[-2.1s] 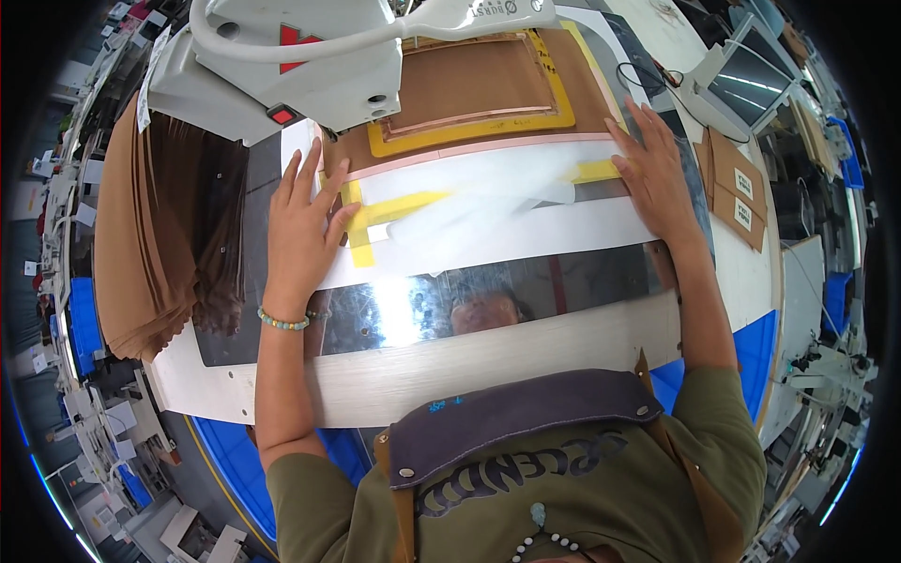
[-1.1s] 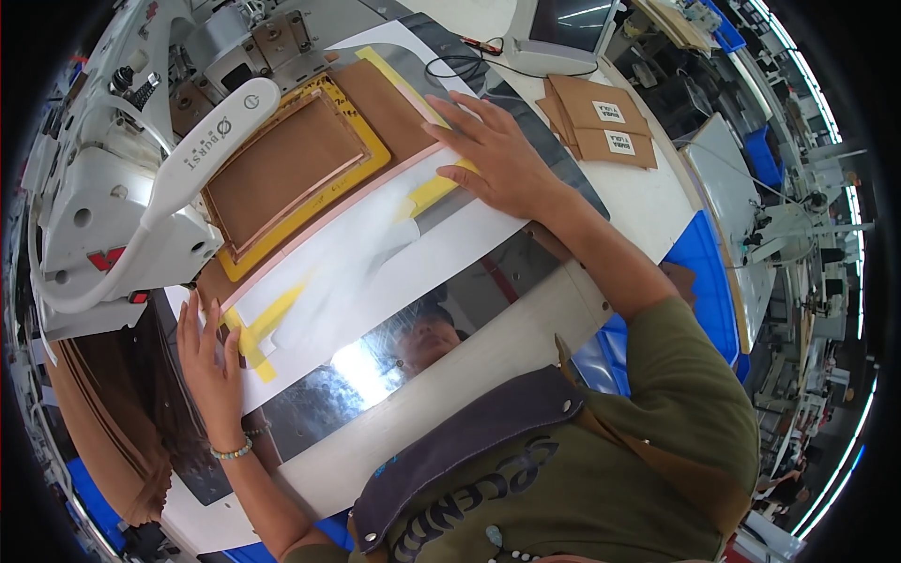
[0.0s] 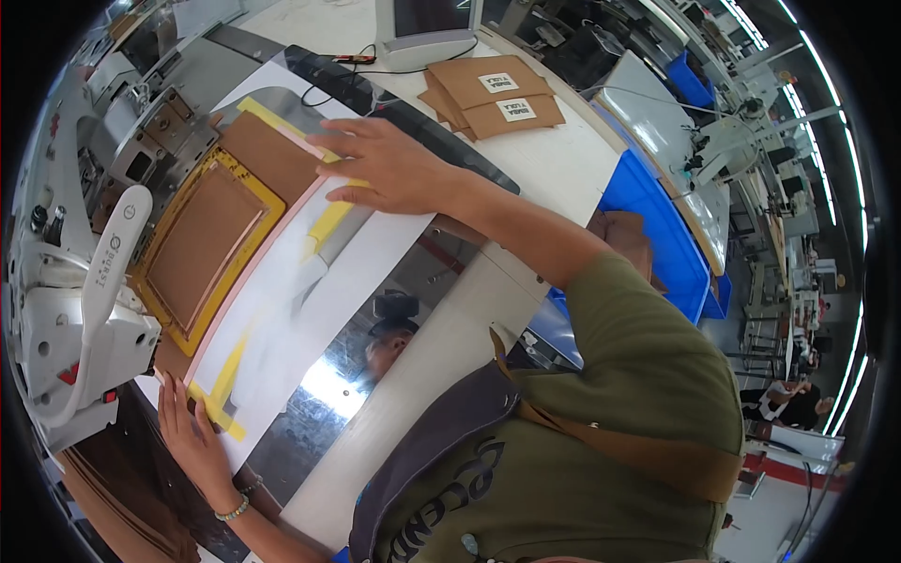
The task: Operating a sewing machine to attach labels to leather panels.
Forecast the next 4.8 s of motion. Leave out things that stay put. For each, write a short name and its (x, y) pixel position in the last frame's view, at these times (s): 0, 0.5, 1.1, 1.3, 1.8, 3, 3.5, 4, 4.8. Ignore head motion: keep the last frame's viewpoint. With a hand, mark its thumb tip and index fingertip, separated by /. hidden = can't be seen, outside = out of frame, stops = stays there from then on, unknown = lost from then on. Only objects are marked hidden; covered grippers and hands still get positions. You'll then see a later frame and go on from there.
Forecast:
large brown leather panel: (214, 239) (214, 239) (214, 239) (214, 239) (214, 239) (214, 239) (214, 239) (214, 239) (245, 265)
small brown labelled pocket piece: (489, 80) (478, 80) (197, 233) (195, 245) (217, 232) (209, 231) (210, 233) (207, 226) (224, 269)
left hand: (192, 405)/(175, 380) (194, 407)/(177, 382) (173, 361)/(162, 340) (175, 335)/(170, 322) (176, 306)/(169, 289) (161, 307)/(161, 271) (166, 318)/(162, 286) (156, 324)/(153, 296) (147, 337)/(142, 323)
right hand: (334, 197)/(322, 171) (498, 80)/(505, 77) (209, 203)/(197, 218) (209, 223)/(196, 238) (212, 280)/(191, 298) (216, 288)/(197, 310) (213, 283)/(194, 311) (210, 289)/(192, 308) (202, 291)/(189, 300)

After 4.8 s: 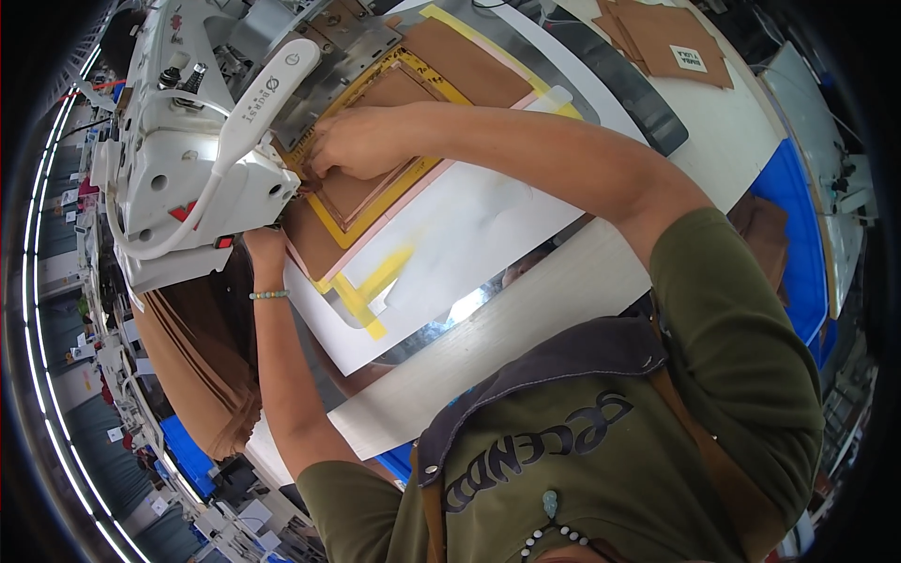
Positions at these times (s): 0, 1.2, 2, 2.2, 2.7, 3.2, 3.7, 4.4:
large brown leather panel: (394, 148) (412, 158) (398, 161) (397, 163) (395, 161) (387, 169) stops
small brown labelled pocket piece: (369, 152) (389, 165) (355, 176) (350, 183) (359, 170) (374, 153) (382, 147) (382, 130)
left hand: (272, 210)/(268, 197) (386, 227)/(380, 186) (389, 223)/(381, 180) (395, 220)/(383, 179) (417, 198)/(403, 158) (433, 174)/(410, 139) (436, 163)/(413, 128) (401, 174)/(399, 134)
right hand: (344, 167)/(327, 174) (456, 133)/(429, 111) (456, 135)/(432, 102) (456, 134)/(431, 104) (452, 138)/(420, 105) (447, 138)/(426, 106) (444, 143)/(426, 113) (497, 153)/(467, 135)

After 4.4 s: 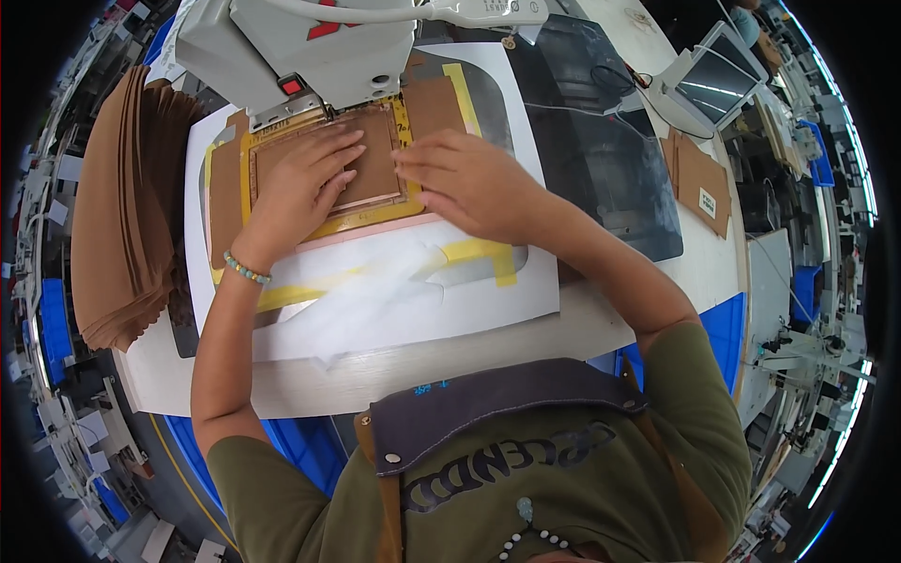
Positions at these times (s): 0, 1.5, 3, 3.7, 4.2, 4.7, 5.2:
large brown leather panel: (335, 169) (337, 117) (345, 111) (399, 96) (305, 123) (207, 400) (252, 450)
small brown labelled pocket piece: (327, 166) (338, 129) (314, 151) (314, 151) (272, 154) (205, 423) (254, 451)
translucent white sheet: (373, 293) (373, 293) (373, 293) (373, 293) (331, 207) hidden hidden
left hand: (345, 177)/(361, 144) (347, 180)/(365, 151) (241, 135)/(220, 125) (283, 129)/(274, 107) (217, 158)/(213, 154) (197, 466)/(186, 464) (242, 498)/(240, 506)
right hand: (421, 200)/(407, 174) (407, 197)/(394, 163) (452, 222)/(435, 192) (350, 211)/(346, 172) (366, 193)/(371, 180) (357, 195)/(362, 181) (372, 188)/(374, 177)

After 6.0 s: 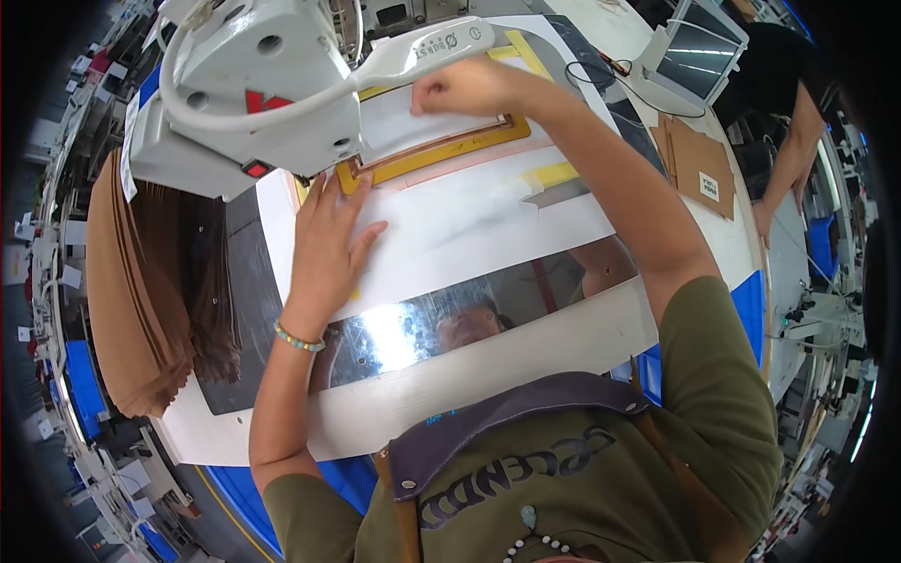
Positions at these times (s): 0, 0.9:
left hand: (374, 227)/(367, 177) (398, 235)/(359, 183)
right hand: (415, 107)/(420, 107) (389, 160)/(405, 155)

